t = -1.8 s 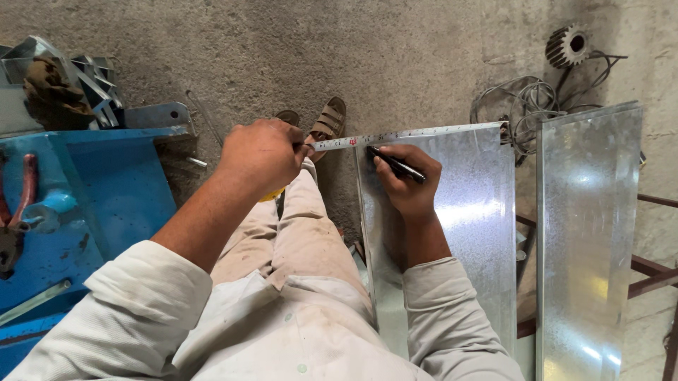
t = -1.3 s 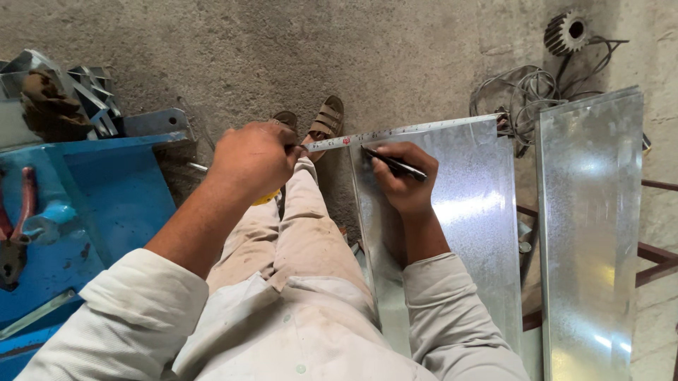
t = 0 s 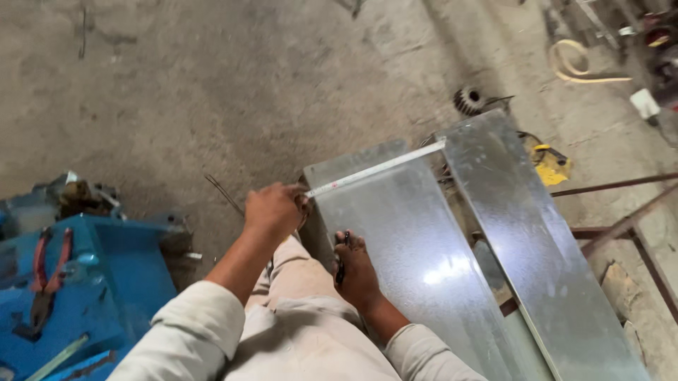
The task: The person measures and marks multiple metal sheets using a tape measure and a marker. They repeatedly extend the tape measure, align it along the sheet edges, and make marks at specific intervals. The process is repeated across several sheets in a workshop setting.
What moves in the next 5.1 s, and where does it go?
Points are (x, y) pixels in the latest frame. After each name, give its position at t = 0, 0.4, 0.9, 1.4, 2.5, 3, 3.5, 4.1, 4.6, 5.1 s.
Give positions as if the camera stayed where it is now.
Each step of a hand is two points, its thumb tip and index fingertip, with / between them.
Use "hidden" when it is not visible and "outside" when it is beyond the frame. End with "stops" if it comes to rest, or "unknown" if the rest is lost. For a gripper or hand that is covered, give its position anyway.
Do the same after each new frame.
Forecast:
yellow tape measure: (335, 185) (271, 206) (239, 205) (233, 206) (213, 208) (211, 221) (243, 192) (202, 202) (210, 214) (260, 207)
black marker: (342, 260) (349, 272) (359, 283) (370, 283) (466, 219) (485, 193) (453, 191) (445, 204) (366, 218) (341, 253)
galvanized metal sheet: (418, 270) (432, 291) (434, 297) (443, 295) (381, 254) (381, 254) (381, 254) (381, 254) (381, 254) hidden
galvanized metal sheet: (535, 243) (535, 243) (535, 243) (535, 243) (535, 243) (518, 230) (515, 246) (514, 236) (433, 240) (419, 258)
left hand: (303, 203)/(302, 192) (239, 233)/(234, 229) (206, 241)/(200, 242) (202, 243)/(198, 243) (182, 246)/(180, 247) (184, 259)/(183, 258) (210, 228)/(201, 234) (176, 242)/(173, 241) (186, 253)/(185, 252) (229, 233)/(225, 230)
right hand: (336, 260)/(337, 249) (342, 276)/(345, 265) (354, 283)/(355, 277) (359, 287)/(366, 276) (453, 226)/(468, 211) (467, 187)/(488, 177) (440, 199)/(464, 174) (442, 206)/(441, 195) (361, 227)/(362, 211) (325, 252)/(334, 248)

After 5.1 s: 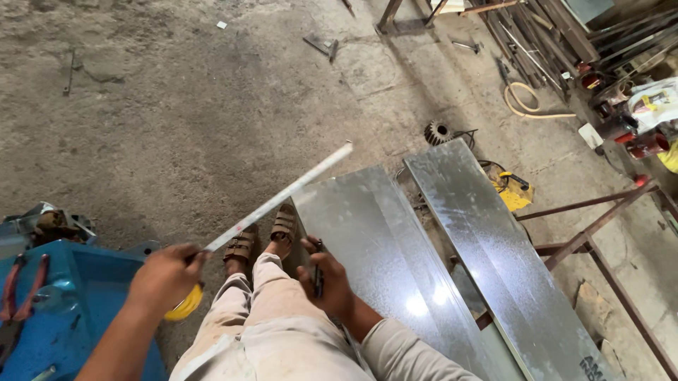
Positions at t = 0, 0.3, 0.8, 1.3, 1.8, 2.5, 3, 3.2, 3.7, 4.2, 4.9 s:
yellow tape measure: (237, 229) (274, 200) (271, 194) (275, 190) (275, 186) (275, 185) (275, 185) (275, 185) (277, 186) (277, 174) (199, 241)
black marker: (318, 269) (343, 270) (355, 260) (343, 201) (330, 191) (315, 186) (316, 188) (317, 187) (319, 190) (323, 222) (335, 264)
galvanized metal sheet: (392, 277) (390, 260) (390, 260) (390, 260) (390, 260) (390, 260) (390, 260) (390, 260) (390, 260) (390, 260) (405, 293)
left hand: (206, 256)/(201, 253) (253, 211)/(247, 208) (250, 202)/(243, 199) (254, 199)/(252, 198) (256, 196)/(249, 200) (255, 195)/(251, 198) (256, 195)/(252, 198) (255, 195)/(252, 199) (255, 194)/(251, 199) (252, 192)/(247, 193) (166, 278)/(164, 277)
right hand: (302, 269)/(311, 264) (330, 264)/(333, 264) (350, 253)/(340, 246) (335, 199)/(328, 195) (319, 194)/(318, 188) (302, 184)/(303, 180) (303, 187)/(303, 184) (303, 187)/(304, 182) (307, 189)/(306, 185) (307, 228)/(312, 217) (321, 270)/(328, 262)

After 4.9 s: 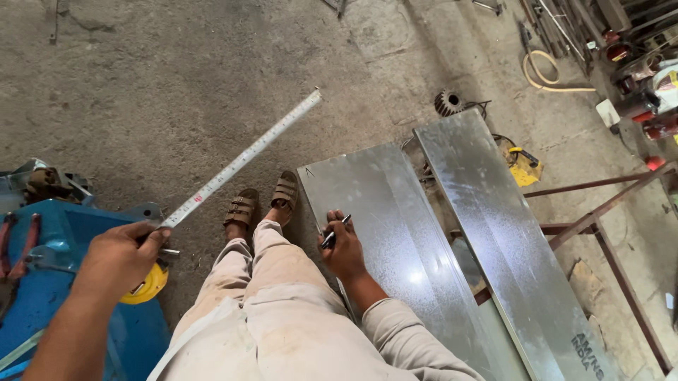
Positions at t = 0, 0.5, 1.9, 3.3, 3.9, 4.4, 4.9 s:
yellow tape measure: (197, 199) (185, 204) (197, 215) (201, 211) (181, 217) (241, 208) (280, 160)
black marker: (335, 232) (351, 232) (476, 221) (463, 229) (379, 254) (356, 263) (360, 253)
galvanized metal sheet: (403, 265) (404, 253) (381, 262) (381, 262) (381, 262) hidden hidden
galvanized metal sheet: (509, 243) (509, 243) (526, 279) (510, 254) (414, 248) (404, 257) (390, 231)
left hand: (163, 234)/(161, 233) (149, 246)/(154, 244) (209, 250)/(217, 261) (198, 237)/(201, 251) (178, 245)/(183, 263) (213, 230)/(210, 234) (258, 165)/(245, 165)
right hand: (320, 236)/(328, 228) (334, 239)/(343, 232) (461, 223)/(474, 213) (458, 233)/(456, 223) (371, 259)/(370, 246) (336, 262)/(345, 258) (349, 244)/(344, 243)

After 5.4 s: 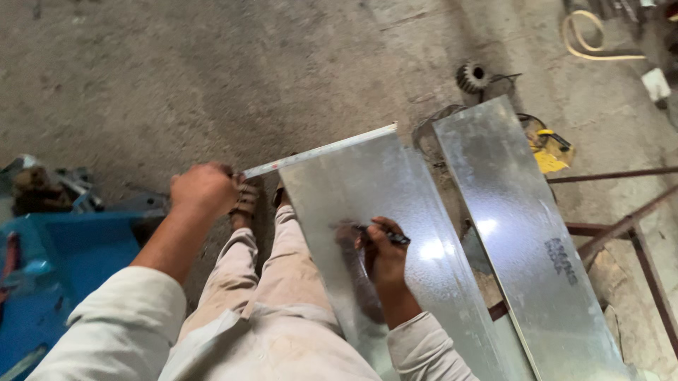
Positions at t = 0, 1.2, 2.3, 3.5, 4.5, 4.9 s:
black marker: (386, 235) (321, 169) (321, 168) (321, 171) (316, 164) (321, 166)
right hand: (373, 232)/(376, 222) (306, 166)/(307, 162) (306, 167)/(307, 163) (309, 174)/(303, 166) (303, 165)/(299, 158) (308, 167)/(304, 162)

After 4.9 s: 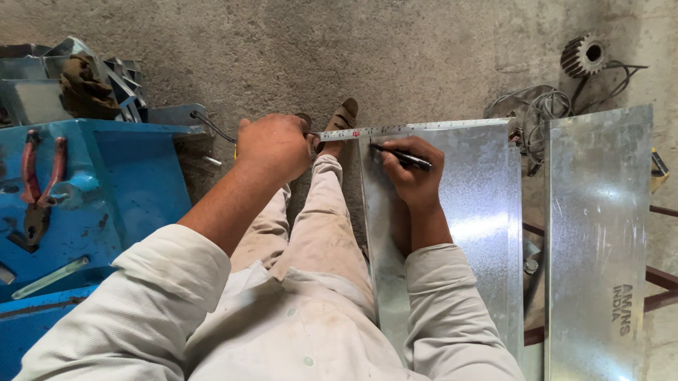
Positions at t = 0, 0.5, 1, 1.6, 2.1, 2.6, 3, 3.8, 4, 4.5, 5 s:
yellow tape measure: (344, 133) (345, 133) (343, 134) (356, 104) (271, 158) (278, 167) (280, 162) (235, 152) (247, 153) (269, 138) (238, 150)
black marker: (404, 157) (407, 160) (403, 154) (413, 154) (386, 228) (386, 247) (387, 254) (537, 252) (558, 245) (549, 248) (575, 244)
galvanized metal sheet: (462, 243) (462, 243) (462, 243) (462, 243) (452, 297) (452, 317) (457, 322) (447, 290) stops
left hand: (314, 139)/(301, 138) (314, 138)/(301, 137) (313, 139)/(301, 137) (318, 122)/(310, 122) (242, 191)/(238, 192) (242, 202)/(240, 198) (239, 197)/(237, 192) (198, 192)/(201, 192) (216, 194)/(209, 198) (234, 186)/(225, 185) (203, 193)/(190, 191)
right hand: (387, 153)/(385, 146) (391, 155)/(390, 151) (388, 150)/(391, 146) (398, 145)/(398, 136) (376, 240)/(380, 224) (377, 251)/(380, 244) (378, 257)/(381, 245) (515, 236)/(537, 240) (523, 241)/(570, 232) (531, 247)/(550, 239) (533, 234)/(593, 236)

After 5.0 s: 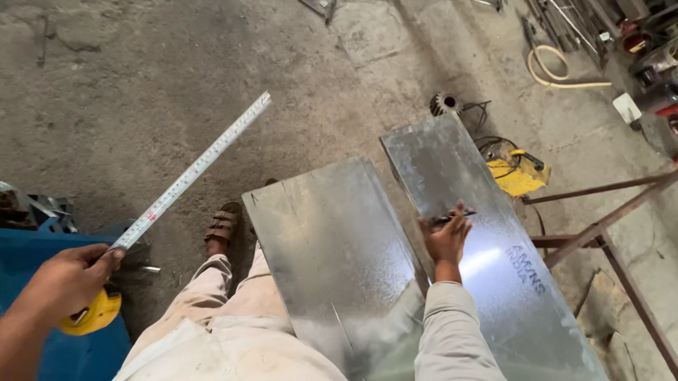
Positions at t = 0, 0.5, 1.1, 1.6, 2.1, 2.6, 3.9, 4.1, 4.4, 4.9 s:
yellow tape measure: (150, 217) (153, 217) (132, 222) (132, 222) (145, 216) (129, 230) (104, 228) (128, 227) (118, 232) (125, 221)
black marker: (451, 217) (441, 221) (449, 218) (459, 218) (455, 217) (440, 232) (562, 206) (481, 202) (427, 198) (446, 208)
left hand: (119, 257)/(110, 263) (122, 257)/(118, 267) (109, 253)/(103, 272) (101, 258)/(96, 277) (117, 250)/(109, 267) (116, 255)/(107, 278) (115, 256)/(107, 278) (111, 259)/(101, 282) (100, 260)/(93, 285) (106, 257)/(103, 278)
right hand: (420, 221)/(461, 207) (423, 237)/(439, 214) (427, 224)/(446, 211) (428, 214)/(468, 204) (427, 225)/(457, 209) (425, 242)/(441, 226) (545, 196)/(563, 198) (463, 191)/(482, 190) (403, 212)/(430, 188) (436, 218)/(443, 194)

